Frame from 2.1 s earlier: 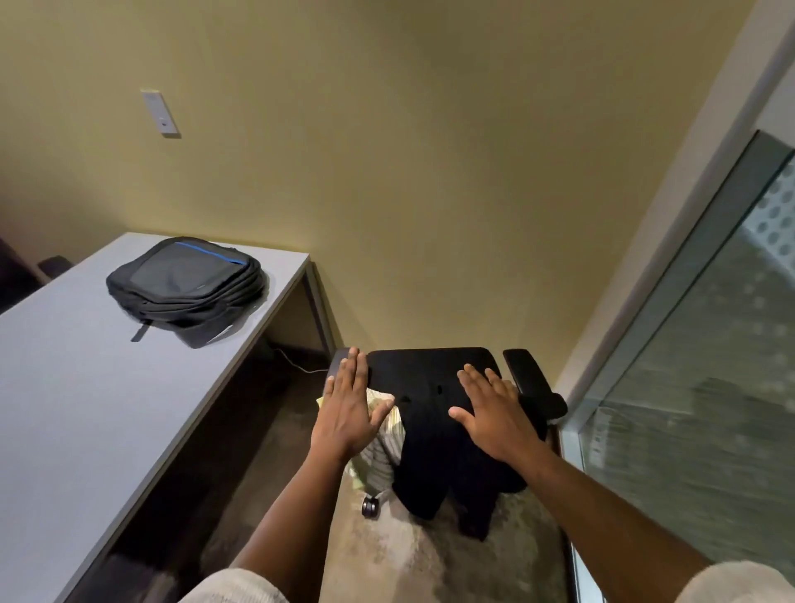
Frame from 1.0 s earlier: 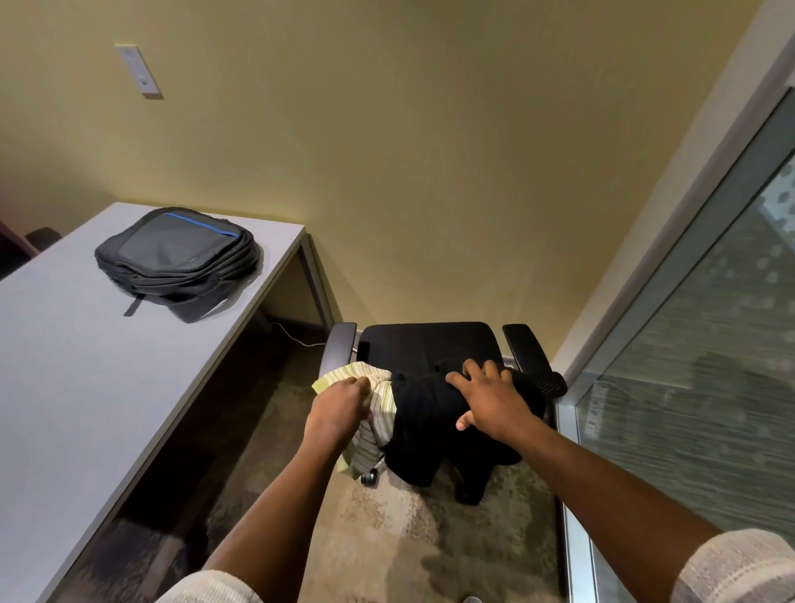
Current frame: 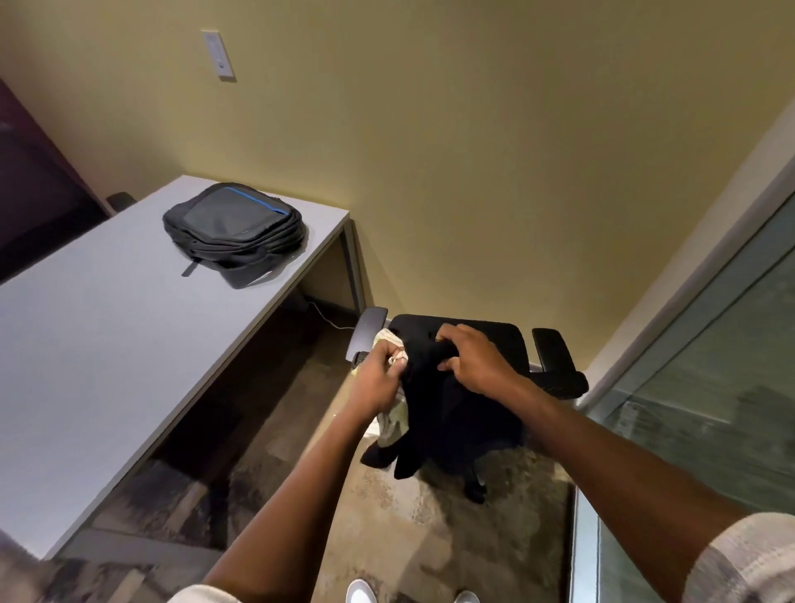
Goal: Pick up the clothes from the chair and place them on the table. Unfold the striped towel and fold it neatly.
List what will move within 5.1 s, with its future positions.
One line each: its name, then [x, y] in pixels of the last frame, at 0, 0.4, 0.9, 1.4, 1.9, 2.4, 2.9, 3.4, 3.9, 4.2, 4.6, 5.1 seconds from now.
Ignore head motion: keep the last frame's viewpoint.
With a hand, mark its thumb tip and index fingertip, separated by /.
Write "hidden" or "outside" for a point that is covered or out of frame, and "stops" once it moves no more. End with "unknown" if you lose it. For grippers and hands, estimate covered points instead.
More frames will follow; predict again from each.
green striped towel: [391, 413] [329, 415] [157, 394] [22, 350] outside outside [9, 365] [37, 375] [48, 376] [42, 376] [39, 377] [45, 373]
black top: [447, 404] [381, 392] [212, 368] [75, 323] [14, 273] outside outside [26, 320] [38, 316] [32, 313] [7, 303] [20, 304]
left hand: [402, 359]/[402, 360] [332, 349]/[334, 326] [182, 327]/[161, 295] [34, 291]/outside outside outside [8, 347]/outside [27, 354]/[18, 366] [36, 356]/[28, 372] [31, 369]/[19, 379] [19, 384]/[19, 391] [32, 374]/[22, 383]
right hand: [443, 366]/[441, 350] [366, 339]/[358, 321] [201, 316]/[188, 295] [52, 285]/[38, 266] outside outside [18, 334]/[18, 321] [51, 331]/[59, 320] [67, 327]/[74, 316] [62, 327]/[70, 317] [46, 329]/[35, 321] [64, 356]/[48, 351]

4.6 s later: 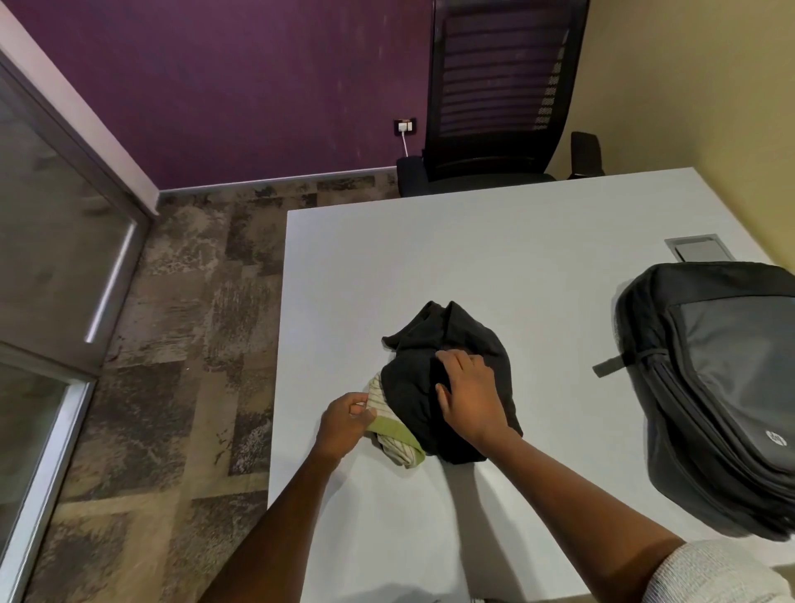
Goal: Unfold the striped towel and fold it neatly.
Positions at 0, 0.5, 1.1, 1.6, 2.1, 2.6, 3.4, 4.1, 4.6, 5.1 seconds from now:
green striped towel: [393, 431] [399, 427] [420, 371] [428, 354] [421, 340] [434, 352] [423, 362] [455, 336] [467, 404] [430, 522]
black top: [447, 377] [452, 376] [468, 304] [495, 434] stops
left hand: [375, 410]/[368, 403] [390, 403]/[376, 389] [407, 357]/[393, 339] [414, 344]/[404, 335] [408, 317]/[408, 325] [394, 286]/[395, 289] [357, 341]/[352, 305] [236, 256]/[271, 222] [240, 344]/[245, 329] [269, 545]/[275, 533]
right hand: [440, 387]/[439, 359] [427, 427]/[419, 390] [444, 367]/[437, 331] [453, 346]/[449, 334] [439, 334]/[442, 337] [450, 308]/[443, 309] [545, 312]/[545, 313] [690, 255]/[678, 236] [742, 352]/[723, 322] [610, 562]/[604, 547]

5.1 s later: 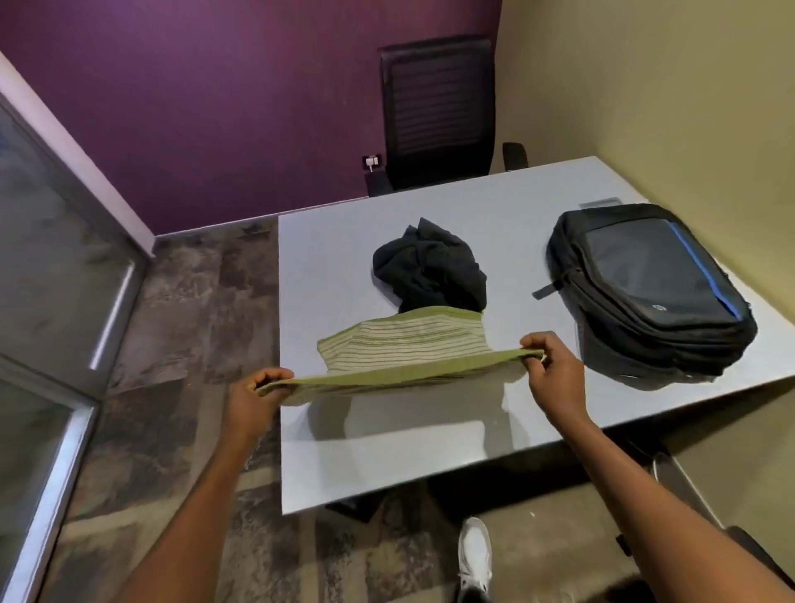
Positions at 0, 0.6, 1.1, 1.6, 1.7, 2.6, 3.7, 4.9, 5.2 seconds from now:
green striped towel: [404, 356] [402, 408] [407, 402] [407, 391] [406, 387] [401, 379] [394, 394] [386, 378] [414, 374]
left hand: [289, 393]/[293, 381] [297, 437]/[298, 431] [298, 385]/[303, 386] [308, 365]/[308, 369] [308, 361]/[307, 366] [302, 361]/[296, 367] [308, 396]/[303, 407] [321, 339]/[319, 339] [384, 319]/[381, 321]
right hand: [530, 365]/[521, 350] [551, 409]/[547, 406] [514, 351]/[518, 358] [495, 333]/[496, 338] [494, 330]/[494, 335] [482, 321]/[487, 324] [347, 440]/[357, 438] [345, 410]/[348, 415] [406, 391]/[412, 400]

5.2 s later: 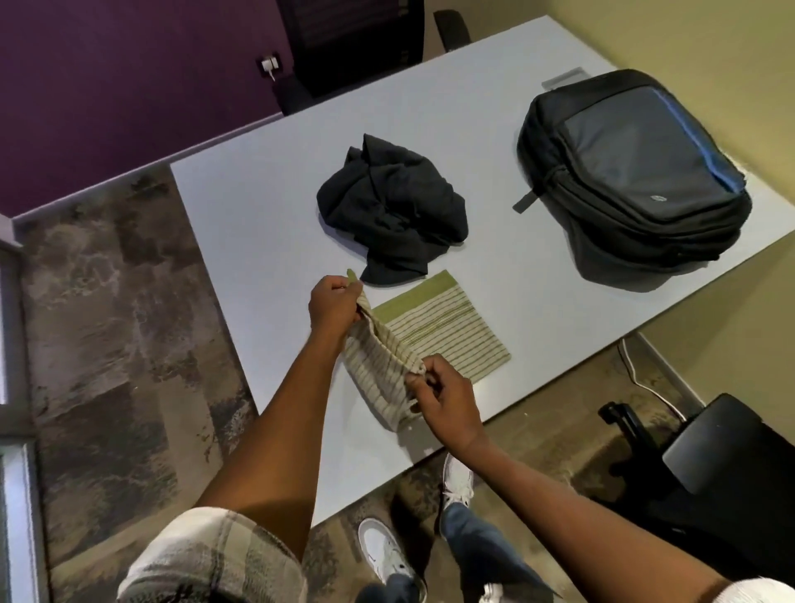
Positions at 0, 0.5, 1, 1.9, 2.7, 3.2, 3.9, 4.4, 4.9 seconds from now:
green striped towel: [416, 344] [443, 338] [450, 339] [428, 337] [428, 334] [421, 342] [416, 345] [416, 346] [416, 352]
left hand: [360, 283]/[355, 285] [434, 273]/[431, 278] [442, 273]/[440, 283] [432, 402]/[421, 376] [415, 400]/[414, 386] [386, 391]/[376, 387] [351, 332]/[351, 334] [363, 348]/[346, 337] [413, 368]/[393, 337]
right hand: [416, 372]/[426, 381] [491, 347]/[493, 351] [503, 339]/[513, 337] [495, 368]/[480, 355] [497, 368]/[486, 360] [482, 348]/[484, 346] [459, 303]/[464, 297] [455, 308]/[455, 293] [422, 365]/[408, 337]

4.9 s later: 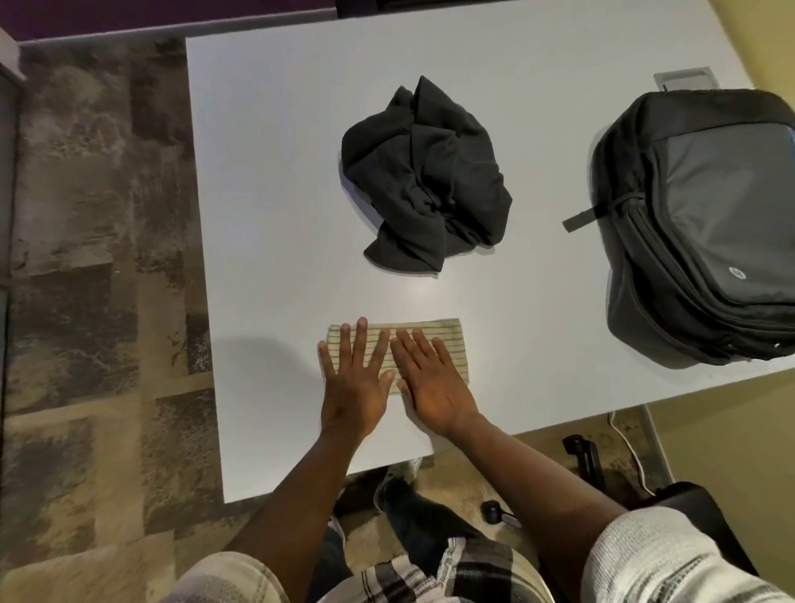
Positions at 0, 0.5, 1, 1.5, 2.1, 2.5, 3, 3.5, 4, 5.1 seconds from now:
green striped towel: [397, 354] [397, 354] [396, 358] [396, 362] [387, 353] [386, 353] [393, 352] [470, 294] [562, 161] [553, 158]
left hand: [390, 372]/[379, 332] [385, 373]/[357, 332] [369, 377]/[331, 335] [361, 370]/[337, 352] [344, 354]/[324, 330] [340, 348]/[332, 335] [341, 332]/[338, 324] [436, 253]/[432, 239] [541, 87]/[557, 78] [522, 148]/[528, 111]
right hand: [400, 375]/[396, 338] [438, 375]/[448, 334] [443, 370]/[462, 339] [447, 382]/[454, 374] [441, 371]/[444, 359] [435, 372]/[431, 359] [439, 365]/[440, 353] [517, 317]/[520, 294] [575, 212]/[578, 201] [555, 206]/[554, 211]

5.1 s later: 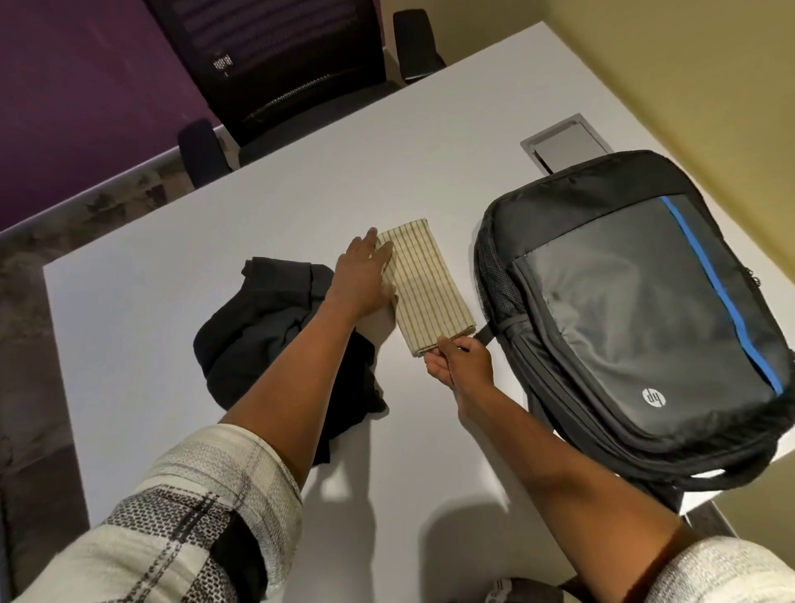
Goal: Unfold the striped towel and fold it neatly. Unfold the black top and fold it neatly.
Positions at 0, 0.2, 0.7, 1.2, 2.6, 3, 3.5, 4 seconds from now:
green striped towel: [425, 286] [419, 287] [419, 287] [419, 287] [410, 253] [406, 246] [409, 257] [409, 257]
black top: [280, 342] [280, 342] [270, 426] [234, 508] [215, 470] [215, 470] [215, 470] [242, 501]
left hand: [388, 288]/[383, 245] [353, 302]/[341, 271] [306, 393]/[277, 358] [257, 496]/[227, 458] [405, 327]/[397, 276] [396, 333]/[384, 280] [290, 426]/[280, 397] [221, 546]/[176, 522]
right hand: [439, 343]/[440, 348] [419, 364]/[428, 370] [323, 420]/[338, 428] [280, 521]/[311, 532] [441, 310]/[407, 274] [430, 313]/[403, 275] [332, 419]/[328, 380] [257, 537]/[285, 520]

